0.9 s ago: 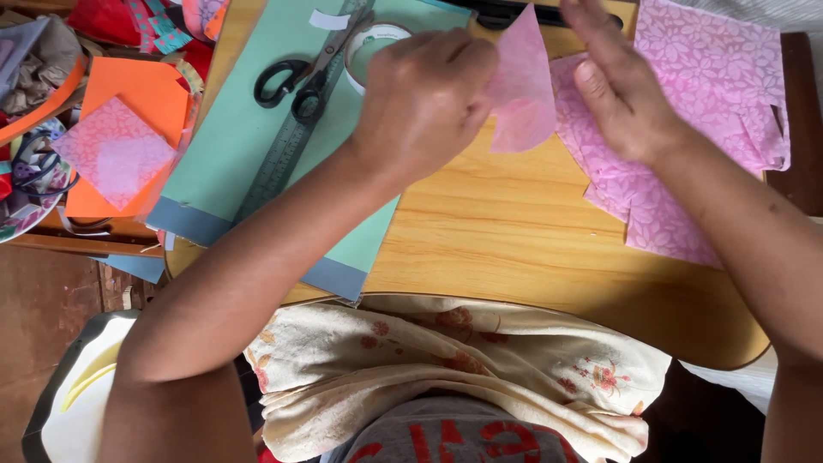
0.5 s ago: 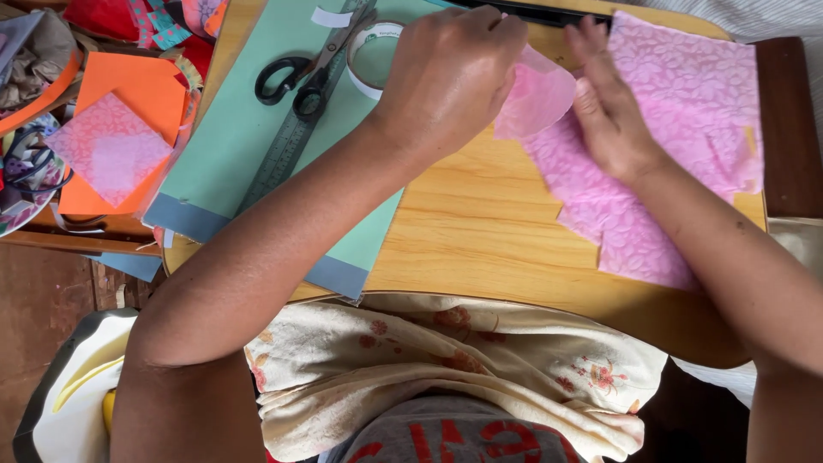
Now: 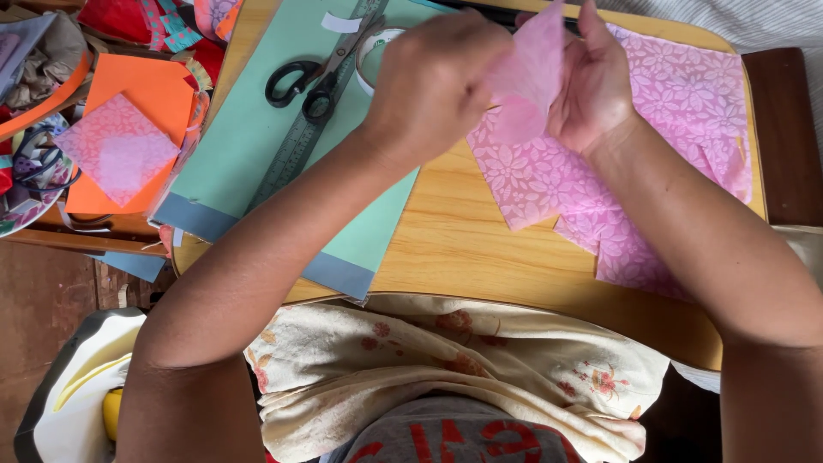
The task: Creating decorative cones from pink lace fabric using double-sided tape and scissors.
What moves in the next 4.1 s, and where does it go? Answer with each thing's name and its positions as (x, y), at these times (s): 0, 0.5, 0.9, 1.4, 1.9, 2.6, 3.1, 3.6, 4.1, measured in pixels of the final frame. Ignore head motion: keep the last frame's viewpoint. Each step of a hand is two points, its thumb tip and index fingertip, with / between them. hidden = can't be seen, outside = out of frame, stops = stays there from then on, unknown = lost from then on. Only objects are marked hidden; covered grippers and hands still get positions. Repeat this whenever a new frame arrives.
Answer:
pink lace fabric cone: (530, 75) (493, 27) (483, 27) (475, 57) (454, 52) (438, 30) (434, 32) (428, 34) (473, 49)
left hand: (483, 54)/(491, 61) (401, 2)/outside (466, 47)/outside (481, 73)/(478, 58) (465, 61)/(463, 47) (434, 32)/(430, 22) (431, 29)/(426, 20) (431, 31)/(424, 29) (450, 34)/(448, 26)
right hand: (584, 7)/(526, 27) (556, 43)/(552, 48) (548, 61)/(540, 23) (542, 72)/(506, 37) (599, 29)/(512, 22) (534, 62)/(543, 35) (535, 60)/(546, 41) (530, 62)/(537, 56) (504, 94)/(492, 61)

